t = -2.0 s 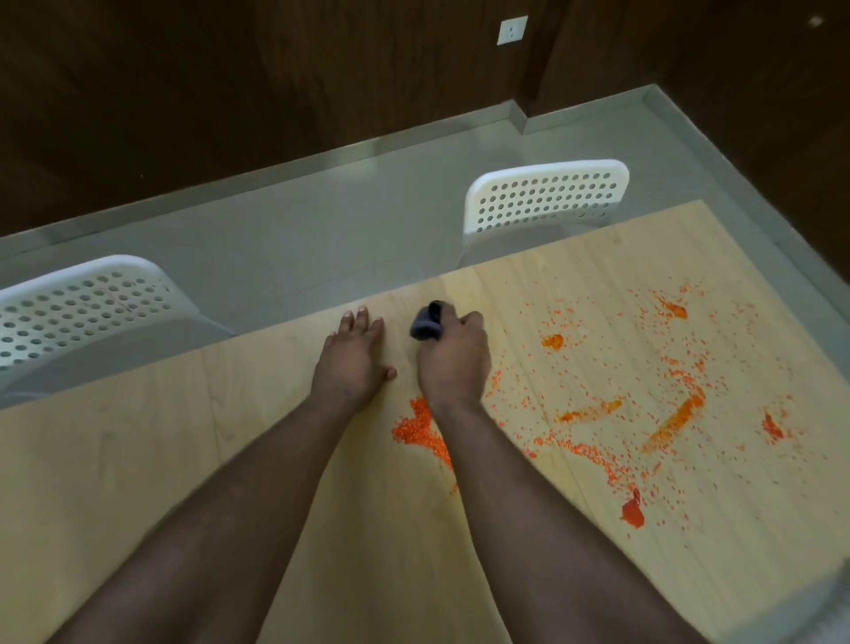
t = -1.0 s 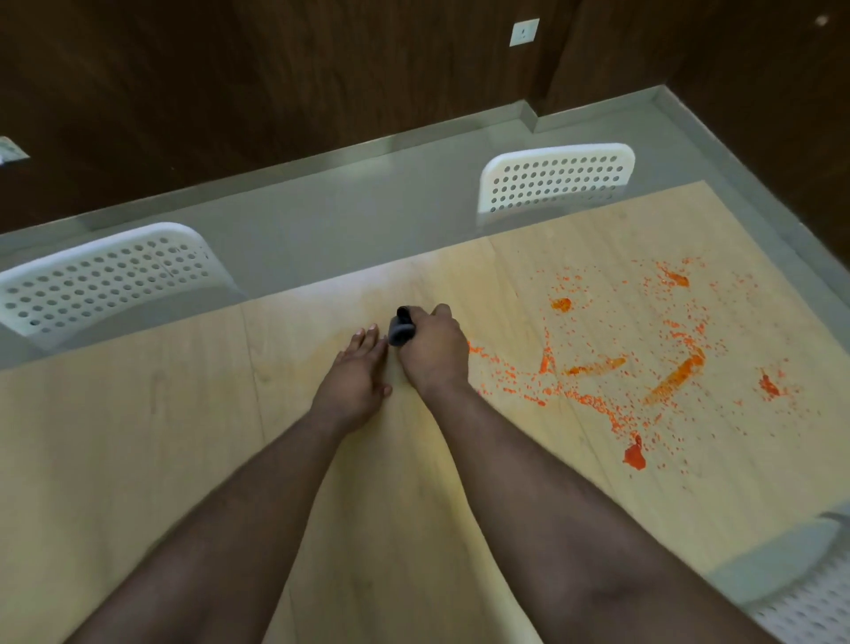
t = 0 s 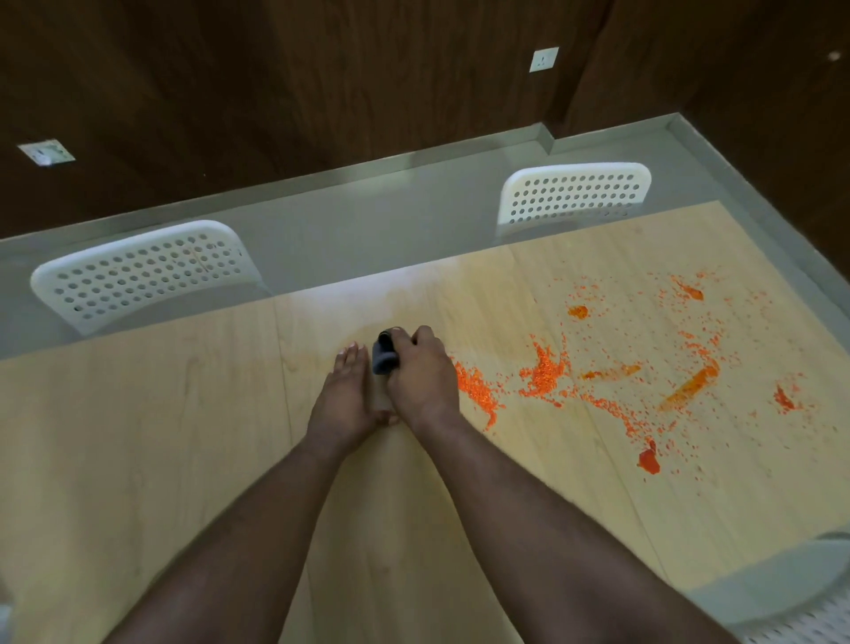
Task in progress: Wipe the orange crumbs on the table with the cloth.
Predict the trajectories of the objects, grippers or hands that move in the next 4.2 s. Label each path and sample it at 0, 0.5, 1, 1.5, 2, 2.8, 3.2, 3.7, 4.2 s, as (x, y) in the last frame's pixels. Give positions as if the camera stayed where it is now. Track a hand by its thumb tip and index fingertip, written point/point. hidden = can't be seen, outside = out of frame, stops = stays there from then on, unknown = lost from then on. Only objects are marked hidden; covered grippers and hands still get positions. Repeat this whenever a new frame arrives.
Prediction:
gray and green cloth: (386, 351) (452, 348) (428, 392) (476, 407) (543, 398) (567, 360) (487, 375) (558, 335) (538, 302)
pile of orange crumbs: (477, 389) (539, 376) (525, 379) (542, 379) (546, 365) (558, 340) (597, 346) (591, 310) (612, 343)
left hand: (395, 413)/(356, 345) (395, 415)/(356, 344) (404, 424)/(389, 359) (440, 434)/(426, 369) (465, 427)/(451, 369) (482, 395)/(457, 333) (482, 386)/(458, 326) (498, 363)/(462, 312) (518, 355)/(492, 286)
right hand: (398, 369)/(396, 335) (464, 368)/(468, 335) (437, 411)/(441, 370) (492, 431)/(485, 386) (551, 413)/(547, 380) (576, 371)/(577, 339) (492, 395)/(486, 355) (572, 350)/(571, 314) (547, 316)/(545, 286)

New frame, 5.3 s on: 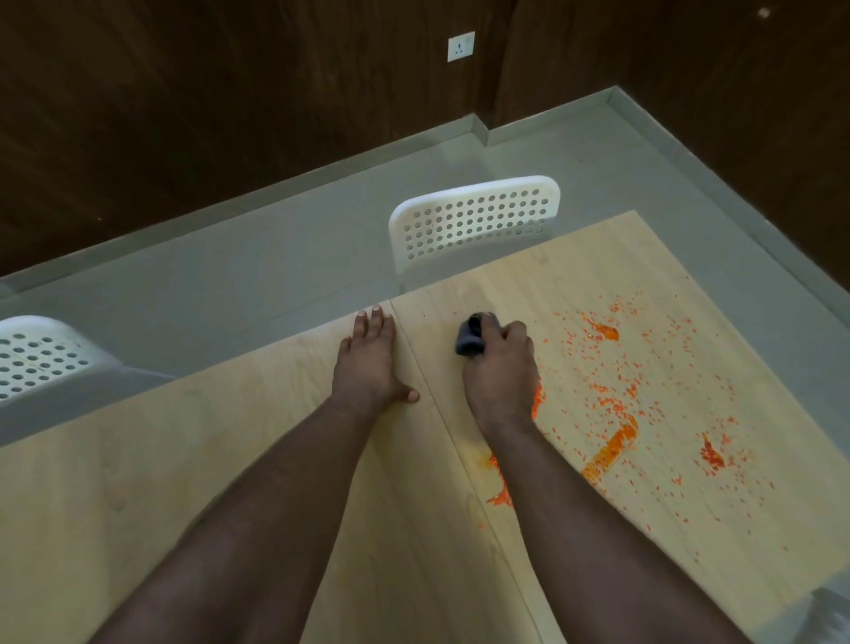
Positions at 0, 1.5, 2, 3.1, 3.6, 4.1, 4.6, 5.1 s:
gray and green cloth: (470, 336) (518, 403) (454, 496) (567, 513) (572, 642) (635, 548) (687, 535) (750, 605)
pile of orange crumbs: (537, 398) (556, 382) (582, 442) (584, 448) (593, 461) (593, 445) (578, 428) (578, 428)
left hand: (415, 393)/(382, 311) (447, 461)/(420, 381) (462, 528)/(430, 438) (475, 576)/(458, 488) (533, 623)/(504, 525) (588, 633)/(533, 544) (637, 624)/(565, 541) (709, 594)/(626, 526)
right hand: (480, 356)/(492, 313) (528, 424)/(539, 379) (466, 513)/(460, 456) (590, 541)/(572, 485) outside/(564, 610) (661, 565)/(626, 513) (704, 541)/(674, 501) (793, 637)/(744, 587)

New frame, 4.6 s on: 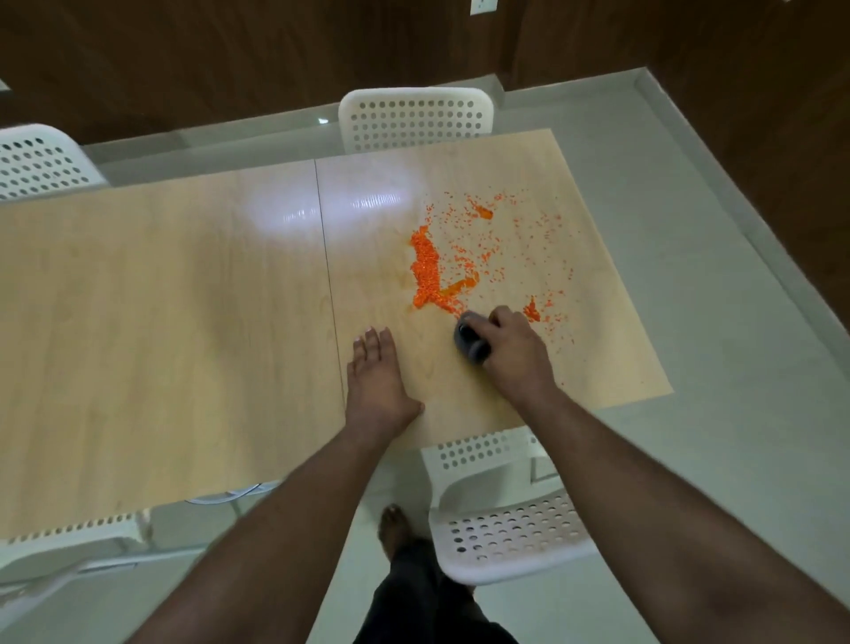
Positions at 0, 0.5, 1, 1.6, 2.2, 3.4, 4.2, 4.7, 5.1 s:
gray and green cloth: (470, 340) (504, 400) (528, 341) (564, 326) (643, 400) (579, 274) (574, 224) (550, 216) (592, 208)
left hand: (418, 400)/(376, 326) (475, 384)/(428, 328) (494, 394)/(452, 344) (535, 394)/(482, 353) (583, 396)/(534, 355) (586, 352)/(526, 331) (597, 266)/(542, 296) (592, 264)/(540, 285) (579, 228)/(531, 247)
right hand: (480, 345)/(468, 315) (529, 427)/(503, 384) (542, 350)/(524, 318) (572, 330)/(551, 306) (672, 409)/(638, 385) (592, 273)/(565, 259) (586, 217)/(562, 214) (564, 209)/(540, 211) (606, 194)/(584, 203)

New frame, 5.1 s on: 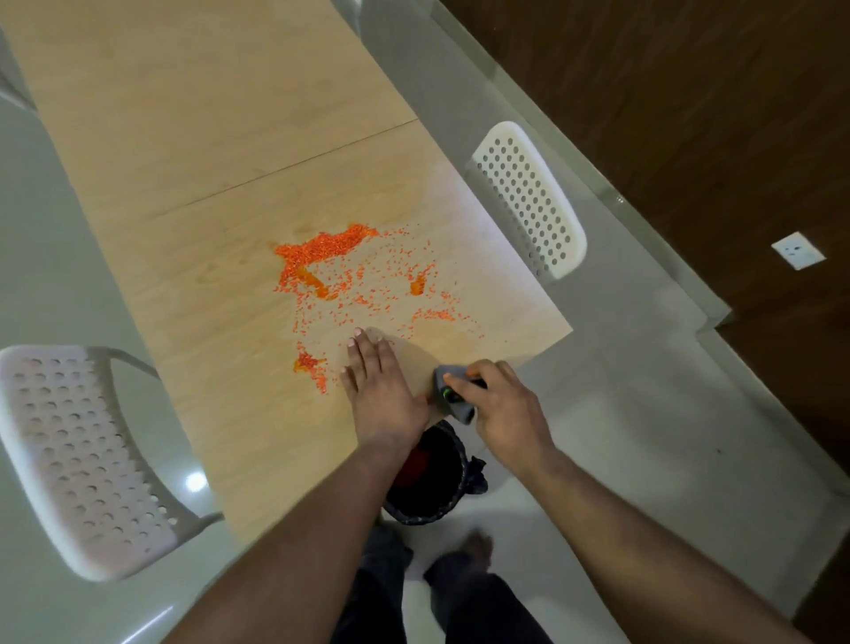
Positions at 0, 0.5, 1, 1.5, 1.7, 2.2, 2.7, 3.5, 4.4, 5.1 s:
gray and green cloth: (453, 393) (463, 312) (483, 324) (489, 336) (513, 322) (471, 264) (510, 250) (455, 232) (454, 250) (404, 216)
left hand: (427, 388)/(373, 336) (453, 369)/(387, 329) (460, 359)/(380, 322) (452, 358)/(387, 311) (456, 343)/(394, 301) (464, 320)/(383, 305) (465, 318)/(379, 279) (458, 312)/(361, 279) (434, 326)/(329, 309) (407, 303)/(296, 296)
right hand: (480, 404)/(453, 380) (481, 315)/(454, 295) (502, 323)/(473, 316) (515, 335)/(482, 330) (543, 325)/(509, 318) (489, 255)/(463, 258) (520, 251)/(502, 226) (466, 231)/(446, 205) (464, 246)/(447, 218) (416, 213)/(394, 187)

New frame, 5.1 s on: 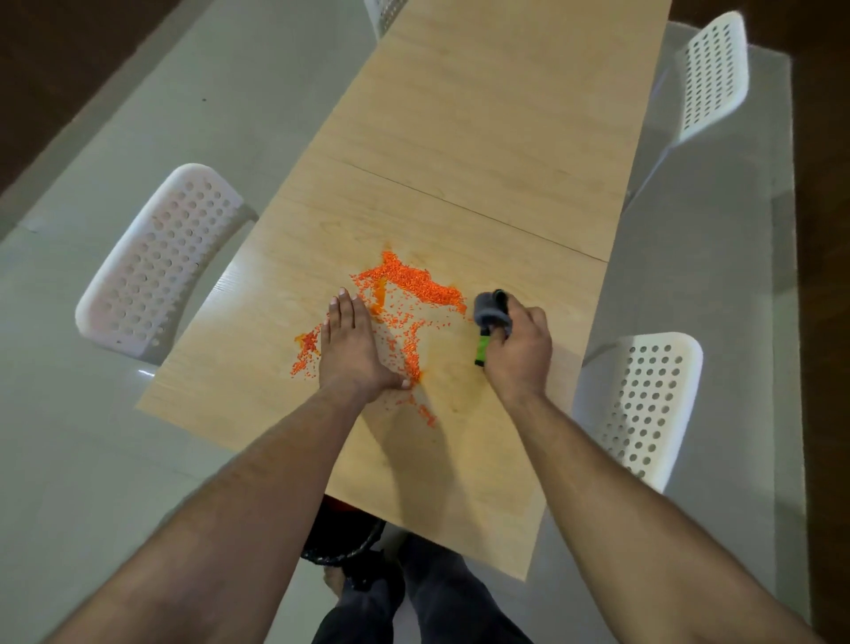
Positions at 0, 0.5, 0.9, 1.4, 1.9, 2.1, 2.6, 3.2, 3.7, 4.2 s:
gray and green cloth: (489, 320) (430, 323) (474, 283) (429, 279) (425, 249) (399, 266) (405, 239) (367, 314) (415, 304) (445, 327)
pile of orange crumbs: (409, 283) (403, 284) (409, 291) (400, 300) (391, 312) (390, 315) (385, 324) (399, 342) (388, 339) (384, 347)
left hand: (415, 383)/(347, 293) (411, 374)/(342, 292) (374, 329)/(367, 332) (376, 345)/(328, 286) (361, 355)/(326, 288) (361, 351)/(324, 284) (358, 351)/(311, 278) (358, 353)/(305, 289) (372, 416)/(318, 312) (369, 425)/(310, 319)
right hand: (500, 328)/(506, 293) (449, 330)/(432, 294) (489, 288)/(476, 263) (444, 286)/(424, 259) (446, 253)/(419, 236) (415, 270)/(393, 256) (421, 239)/(399, 226) (394, 310)/(357, 304) (433, 313)/(410, 288) (467, 334)/(446, 302)

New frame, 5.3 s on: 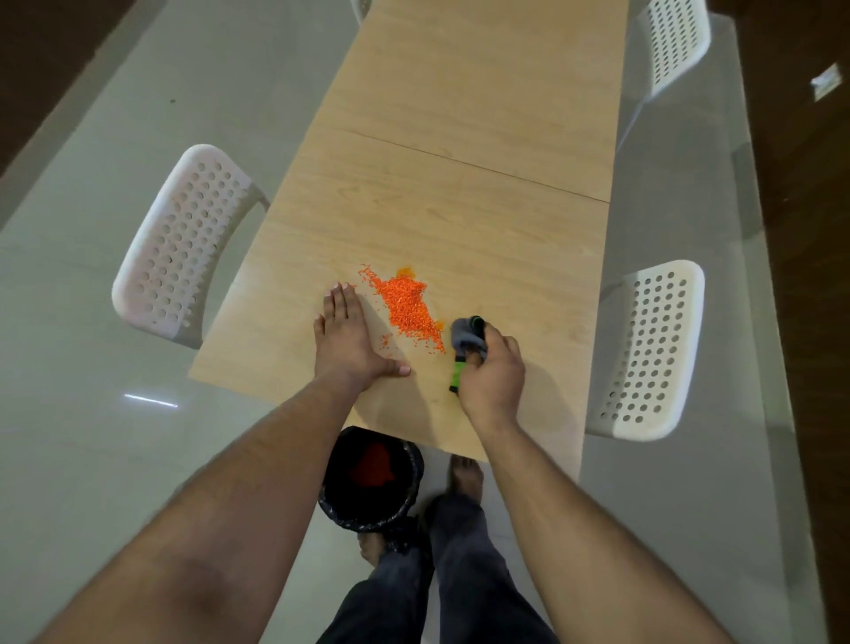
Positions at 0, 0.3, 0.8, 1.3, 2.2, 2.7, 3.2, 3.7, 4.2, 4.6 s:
gray and green cloth: (466, 345) (425, 333) (447, 271) (404, 241) (324, 269) (358, 333) (384, 269) (421, 261) (408, 309) (451, 304)
pile of orange crumbs: (408, 307) (400, 298) (400, 304) (400, 304) (400, 304) (410, 323) (403, 321) (403, 321) (392, 335) (392, 340)
left hand: (413, 369)/(337, 286) (402, 378)/(332, 294) (397, 373)/(323, 289) (396, 365)/(308, 285) (393, 364)/(284, 328) (390, 364)/(294, 332) (392, 366)/(312, 322) (391, 368)/(317, 321) (391, 370)/(317, 321) (387, 388)/(316, 327)
right hand: (477, 356)/(481, 326) (433, 339)/(437, 311) (460, 275)/(455, 251) (426, 242)/(399, 227) (352, 256)/(314, 257) (368, 314)/(341, 329) (408, 263)/(376, 262) (444, 256)/(409, 243) (433, 309)/(403, 292) (473, 308)/(452, 285)

